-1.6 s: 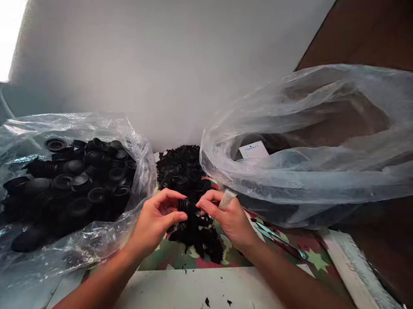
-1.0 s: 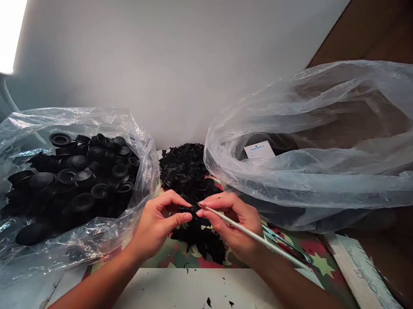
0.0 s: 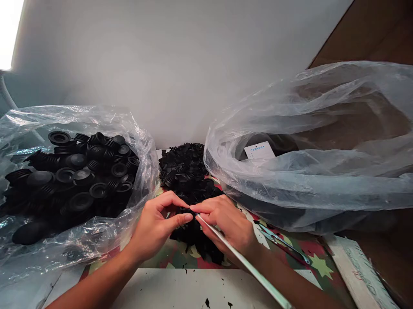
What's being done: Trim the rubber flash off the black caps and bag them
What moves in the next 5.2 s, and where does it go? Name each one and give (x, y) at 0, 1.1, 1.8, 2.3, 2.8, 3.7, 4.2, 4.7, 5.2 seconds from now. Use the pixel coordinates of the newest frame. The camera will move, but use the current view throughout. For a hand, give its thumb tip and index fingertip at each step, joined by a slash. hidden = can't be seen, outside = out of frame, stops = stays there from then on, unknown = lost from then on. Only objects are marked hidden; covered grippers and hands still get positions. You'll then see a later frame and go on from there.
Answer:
white-handled trimming tool: (240, 257) (227, 230) (253, 219) (200, 235) (195, 243) (202, 244) (184, 265) (223, 195) (229, 194)
black ribbed rubber cap: (187, 213) (194, 203) (195, 199) (188, 208) (189, 213) (187, 211) (175, 196) (189, 207) (183, 200)
left hand: (192, 213)/(187, 214) (197, 214)/(191, 196) (190, 211)/(192, 190) (187, 216)/(197, 198) (187, 216)/(195, 212) (182, 210)/(186, 208) (179, 200)/(179, 193) (193, 214)/(192, 201) (183, 196)/(188, 197)
right hand: (201, 216)/(196, 226) (200, 203)/(205, 219) (211, 193)/(202, 198) (195, 207)/(194, 206) (203, 211)/(199, 222) (196, 210)/(191, 203) (191, 219)/(191, 234) (194, 206)/(199, 217) (209, 194)/(214, 226)

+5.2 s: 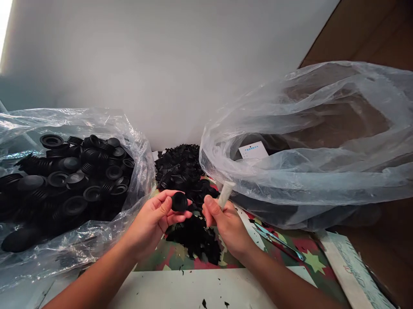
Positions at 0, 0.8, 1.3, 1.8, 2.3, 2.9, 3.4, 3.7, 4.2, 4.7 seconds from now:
white-handled trimming tool: (225, 195) (225, 205) (238, 208) (235, 210) (160, 193) (120, 156) (173, 156) (233, 209) (235, 211) (217, 227)
black ribbed rubber cap: (179, 202) (186, 231) (189, 222) (59, 155) hidden hidden hidden hidden hidden hidden
clear plastic bag full of black caps: (70, 187) (70, 187) (70, 187) (70, 187) (73, 201) (66, 191) (70, 179) stops
left hand: (179, 198)/(184, 199) (185, 223)/(198, 216) (190, 212)/(195, 211) (61, 159)/(73, 147) outside outside (160, 226)/(176, 221) (180, 211)/(184, 209) (187, 214)/(191, 212) (182, 208)/(178, 196)
right hand: (205, 194)/(210, 227) (205, 201)/(204, 224) (216, 197)/(203, 217) (208, 206)/(201, 223) (154, 190)/(152, 182) (124, 164)/(113, 150) (163, 155)/(158, 165) (215, 194)/(195, 197) (206, 191)/(209, 196) (194, 210)/(194, 215)

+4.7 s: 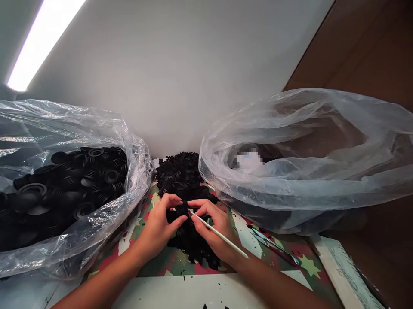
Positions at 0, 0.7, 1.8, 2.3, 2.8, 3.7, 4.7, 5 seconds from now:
white-handled trimming tool: (218, 233) (211, 232) (195, 237) (195, 254) (190, 290) (219, 208) (197, 244) (196, 235)
black ribbed rubber cap: (181, 211) (184, 212) (186, 217) (185, 224) (186, 222) (186, 217) (188, 212) (188, 217)
left hand: (182, 215)/(179, 203) (184, 215)/(180, 200) (182, 220)/(196, 204) (189, 225)/(193, 225) (178, 197)/(177, 205) (194, 224)/(190, 212) (188, 219)/(188, 202) (180, 218)/(193, 208)
right hand: (195, 217)/(196, 222) (199, 208)/(192, 209) (191, 216)/(194, 227) (191, 224)/(198, 239) (188, 239)/(196, 257) (193, 217)/(194, 223) (191, 221)/(189, 231) (190, 219)/(197, 223)

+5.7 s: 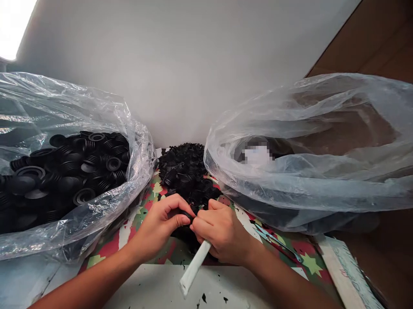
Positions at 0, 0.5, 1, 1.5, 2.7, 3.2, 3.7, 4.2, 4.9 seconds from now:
white-handled trimming tool: (196, 266) (190, 241) (208, 218) (211, 229) (226, 196) (251, 213) (241, 244) (229, 256) (243, 239)
black ribbed rubber cap: (192, 221) (189, 215) (186, 208) (191, 209) (193, 206) (191, 208) (189, 209) (187, 210) (190, 207)
left hand: (191, 218)/(192, 221) (184, 198)/(182, 193) (181, 206)/(190, 204) (180, 205)/(186, 206) (192, 210)/(189, 206) (189, 208)/(188, 207) (187, 208)/(187, 207) (186, 207)/(187, 209) (190, 204)/(186, 206)
right hand: (196, 223)/(202, 239) (192, 217)/(199, 234) (196, 205)/(192, 206) (208, 201)/(202, 210) (198, 204)/(198, 214) (231, 200)/(207, 202) (203, 216)/(202, 222) (201, 214)/(197, 225) (202, 213)/(204, 218)

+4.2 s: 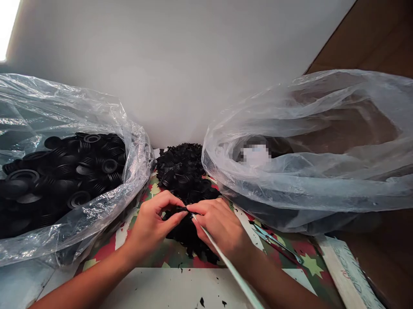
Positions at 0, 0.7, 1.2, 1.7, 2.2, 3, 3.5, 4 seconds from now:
white-handled trimming tool: (226, 260) (240, 242) (236, 249) (252, 231) (239, 249) (247, 229) (245, 247) (239, 252)
right hand: (197, 216)/(193, 228) (199, 215)/(200, 221) (197, 214)/(196, 224) (210, 202)/(213, 211) (197, 217)/(198, 225) (210, 199)/(208, 208) (202, 215)/(202, 223) (199, 216)/(198, 225)

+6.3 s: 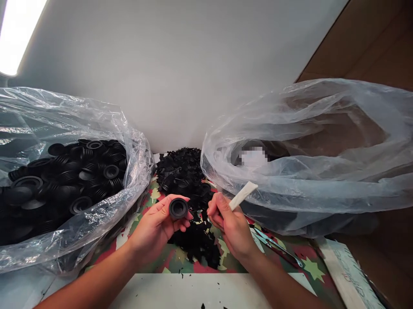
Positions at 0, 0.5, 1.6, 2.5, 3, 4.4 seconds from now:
white-handled trimming tool: (241, 197) (243, 216) (234, 258) (226, 258) (227, 257) (226, 225)
black ribbed rubber cap: (178, 209) (179, 224) (189, 221) (184, 220) stops
left hand: (178, 201)/(186, 202) (176, 212)/(188, 208) (190, 215)/(189, 211) (184, 212)/(183, 207) (184, 212)/(182, 208) (185, 213)/(182, 211)
right hand: (217, 192)/(211, 217) (226, 198)/(204, 222) (202, 227)/(197, 231) (195, 226)/(190, 234) (195, 226)/(191, 233) (199, 210)/(196, 219)

